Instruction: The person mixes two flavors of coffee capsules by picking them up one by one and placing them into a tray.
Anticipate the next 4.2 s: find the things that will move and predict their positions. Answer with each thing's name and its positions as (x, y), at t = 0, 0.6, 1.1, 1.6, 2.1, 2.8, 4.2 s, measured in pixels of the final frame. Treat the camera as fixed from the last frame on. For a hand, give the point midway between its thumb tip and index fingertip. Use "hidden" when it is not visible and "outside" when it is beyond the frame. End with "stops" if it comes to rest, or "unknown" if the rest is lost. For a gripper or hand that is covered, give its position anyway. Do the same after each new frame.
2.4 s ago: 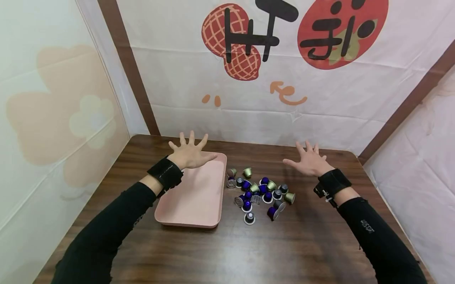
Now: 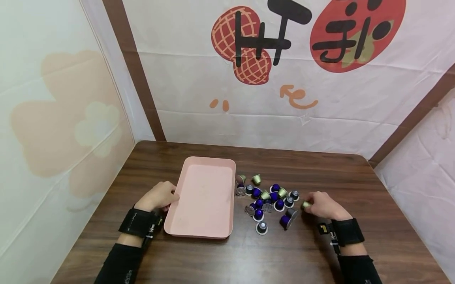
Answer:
light green coffee capsule: (306, 206) (308, 198) (296, 181) (255, 169) (218, 170) (201, 171) (203, 179)
right hand: (295, 205) (296, 199) (283, 183) (244, 172) (210, 174) (193, 173) (255, 176)

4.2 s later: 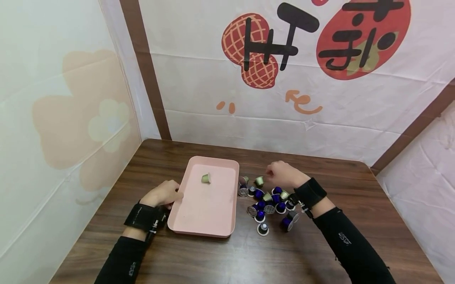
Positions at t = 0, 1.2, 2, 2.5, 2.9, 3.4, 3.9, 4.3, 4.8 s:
dark gray coffee capsule: hidden (298, 196) (298, 189) (278, 179) (261, 176) (240, 174) (229, 185) stops
right hand: (258, 177) (285, 198) (285, 190) (264, 182) (248, 178) (227, 177) (219, 176) (228, 176) (256, 186)

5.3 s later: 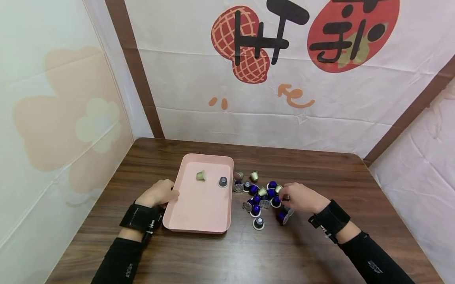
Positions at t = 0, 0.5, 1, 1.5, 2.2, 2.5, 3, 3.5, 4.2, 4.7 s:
dark gray coffee capsule: (289, 212) (289, 212) (293, 214) (292, 206) (258, 189) (242, 187) (221, 189) (222, 197) stops
right hand: (272, 201) (280, 210) (280, 214) (279, 206) (244, 190) (229, 188) (209, 190) (208, 191) (242, 186) (264, 202)

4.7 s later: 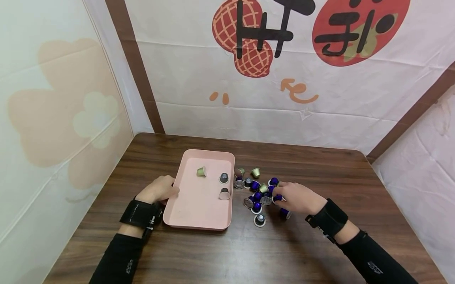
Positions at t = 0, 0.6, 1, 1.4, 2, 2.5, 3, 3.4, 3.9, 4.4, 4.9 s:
dark blue coffee capsule: (284, 214) (284, 214) (284, 214) (282, 211) (259, 199) (241, 190) (224, 189) (213, 189) (213, 194) stops
right hand: (265, 200) (272, 214) (271, 216) (269, 214) (245, 201) (227, 193) (210, 194) (202, 190) (201, 190) (225, 182) (253, 183)

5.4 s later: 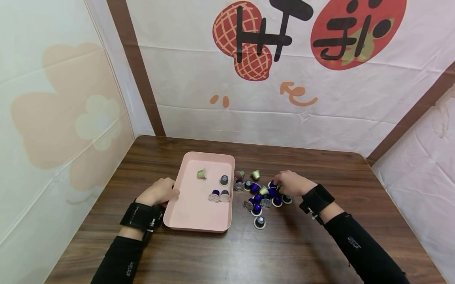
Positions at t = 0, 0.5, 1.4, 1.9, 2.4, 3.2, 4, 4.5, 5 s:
light green coffee capsule: (282, 189) (282, 189) (287, 187) (284, 180) (265, 170) (234, 169) (218, 187) stops
right hand: (268, 187) (272, 186) (275, 187) (273, 181) (253, 173) (222, 171) (209, 174) (232, 176) (258, 181)

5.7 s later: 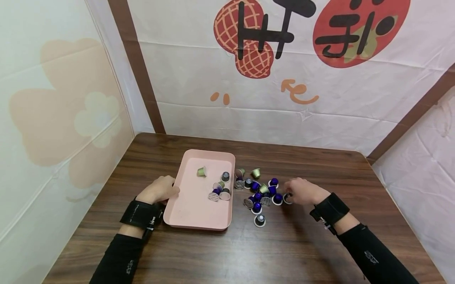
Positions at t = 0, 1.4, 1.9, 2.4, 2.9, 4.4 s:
dark gray coffee capsule: (288, 198) (291, 192) (275, 178) (249, 171) (229, 167) (214, 167)
right hand: (276, 196) (280, 193) (264, 180) (237, 174) (216, 170) (237, 165)

